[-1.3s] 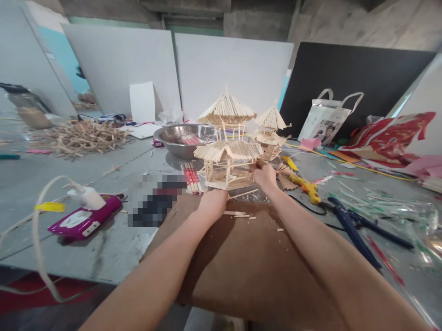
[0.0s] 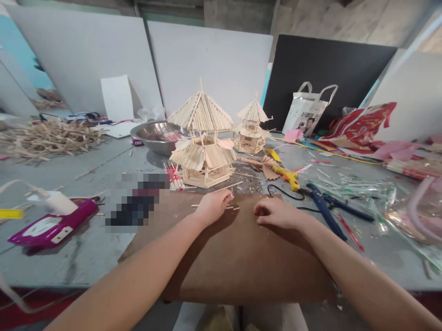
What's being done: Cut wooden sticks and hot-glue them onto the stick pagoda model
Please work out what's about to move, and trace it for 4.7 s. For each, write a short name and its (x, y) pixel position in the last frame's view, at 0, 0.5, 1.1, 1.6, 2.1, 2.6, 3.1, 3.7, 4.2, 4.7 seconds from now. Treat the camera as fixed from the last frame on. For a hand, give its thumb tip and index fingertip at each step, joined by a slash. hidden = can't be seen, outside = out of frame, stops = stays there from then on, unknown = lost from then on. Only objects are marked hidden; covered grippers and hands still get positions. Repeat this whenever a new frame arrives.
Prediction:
left hand: (230, 196)/(230, 200) (229, 193)/(228, 193) (242, 188)/(242, 195) (254, 205)/(250, 209) (251, 204)/(248, 205) (231, 202)/(236, 200) (233, 202)/(239, 202) (237, 207)/(240, 205) (231, 206)/(240, 201) (232, 202)/(237, 203)
right hand: (260, 218)/(256, 215) (254, 202)/(251, 205) (254, 198)/(250, 200) (252, 206)/(247, 203) (258, 200)/(253, 200) (260, 200)/(254, 200) (256, 205)/(251, 205) (251, 194)/(247, 192) (254, 197)/(250, 196) (261, 202)/(256, 203)

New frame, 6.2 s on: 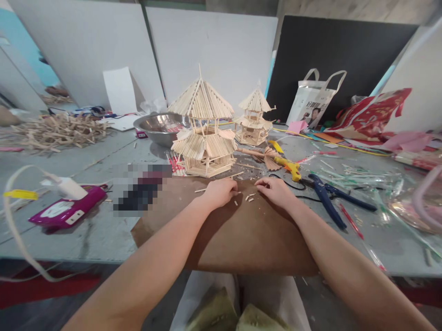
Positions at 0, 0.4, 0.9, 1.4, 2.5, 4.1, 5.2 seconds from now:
blue-handled cutters: (324, 190) (324, 190) (324, 190) (324, 190) (324, 190) hidden (246, 155)
left hand: (237, 193)/(235, 194) (240, 190)/(237, 191) (239, 191)/(237, 192) (243, 191)/(241, 193) (241, 180)/(240, 183) (238, 176)/(239, 181) (228, 167)/(228, 173)
right hand: (259, 187)/(254, 187) (252, 188)/(248, 189) (252, 191)/(247, 192) (246, 193)/(242, 192) (280, 170)/(279, 172) unknown

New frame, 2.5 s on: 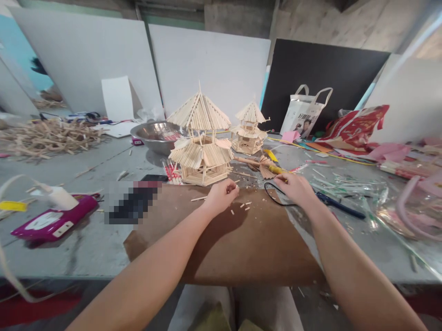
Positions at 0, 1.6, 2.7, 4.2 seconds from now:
blue-handled cutters: (329, 200) hidden (243, 166) (245, 182)
left hand: (238, 190)/(237, 192) (235, 185)/(236, 191) (226, 177)/(225, 182) (238, 196)/(237, 198)

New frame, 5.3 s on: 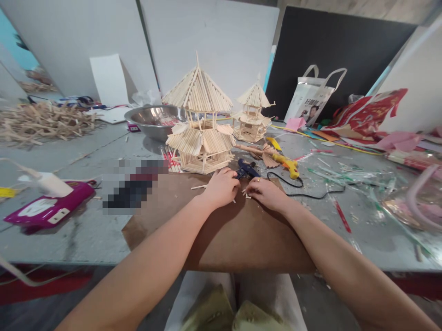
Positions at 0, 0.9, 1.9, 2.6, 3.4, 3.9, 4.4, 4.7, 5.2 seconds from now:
right hand: (249, 194)/(245, 194) (250, 192)/(245, 193) (249, 186)/(245, 187) (247, 193)/(246, 194) (249, 187)/(247, 189) (249, 187)/(246, 188) (250, 189)/(250, 190) (251, 186)/(249, 187) (253, 180)/(252, 178)

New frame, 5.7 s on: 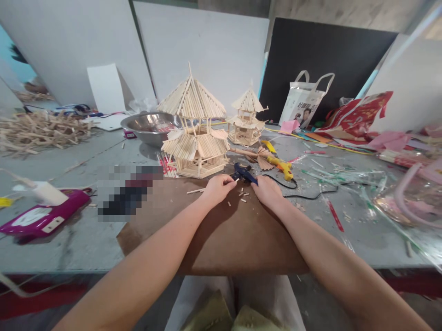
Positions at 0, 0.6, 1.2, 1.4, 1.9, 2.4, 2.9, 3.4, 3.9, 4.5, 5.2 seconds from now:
blue-handled cutters: (245, 174) (260, 162) (259, 163) (260, 162) (260, 168) (255, 171) (249, 177) (249, 175) (248, 177) (254, 171) (249, 179)
short wooden stick: (235, 181) (246, 180) (252, 188) (252, 187) (246, 186) (244, 188) (234, 174) (236, 174) (235, 175) (239, 178) (241, 184)
left hand: (236, 183)/(235, 187) (247, 182)/(247, 187) (251, 191)/(253, 192) (250, 189)/(252, 190) (247, 188)/(247, 190) (244, 191)/(247, 192) (232, 178)/(238, 177) (234, 176)/(240, 176) (236, 178)/(241, 179) (239, 181)/(240, 185) (240, 187)/(243, 188)
right hand: (253, 184)/(254, 183) (261, 175)/(245, 176) (263, 184)/(246, 177) (261, 184)/(245, 178) (249, 182)/(250, 177) (247, 186)/(248, 182) (257, 192)/(250, 170) (256, 191)/(251, 170) (256, 192)/(250, 172) (255, 185)/(255, 171) (251, 192)/(246, 177)

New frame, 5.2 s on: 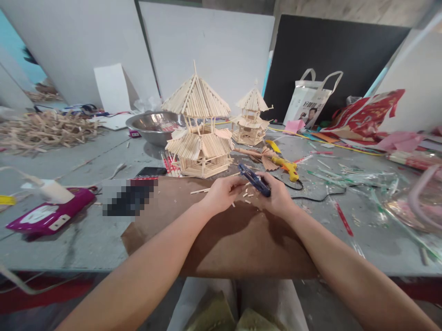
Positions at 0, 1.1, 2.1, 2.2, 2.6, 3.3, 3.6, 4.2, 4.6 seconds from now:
blue-handled cutters: (254, 179) (254, 178) (251, 179) (251, 179) (250, 179) (254, 178) (252, 178) (265, 171) (264, 174)
short wooden stick: (246, 185) (240, 174) (238, 176) (239, 176) (238, 176) (238, 175) (236, 177) stops
left hand: (244, 188)/(248, 188) (243, 176)/(242, 185) (245, 178)/(243, 187) (243, 178)/(243, 188) (241, 178)/(241, 188) (237, 181)/(237, 181) (239, 180)/(237, 183) stops
right hand: (256, 193)/(251, 178) (260, 191)/(255, 173) (257, 192)/(257, 183) (258, 193)/(257, 184) (258, 191)/(259, 186) (262, 191)/(259, 174) (261, 191)/(258, 172) (277, 177)/(265, 162) (276, 178)/(266, 162)

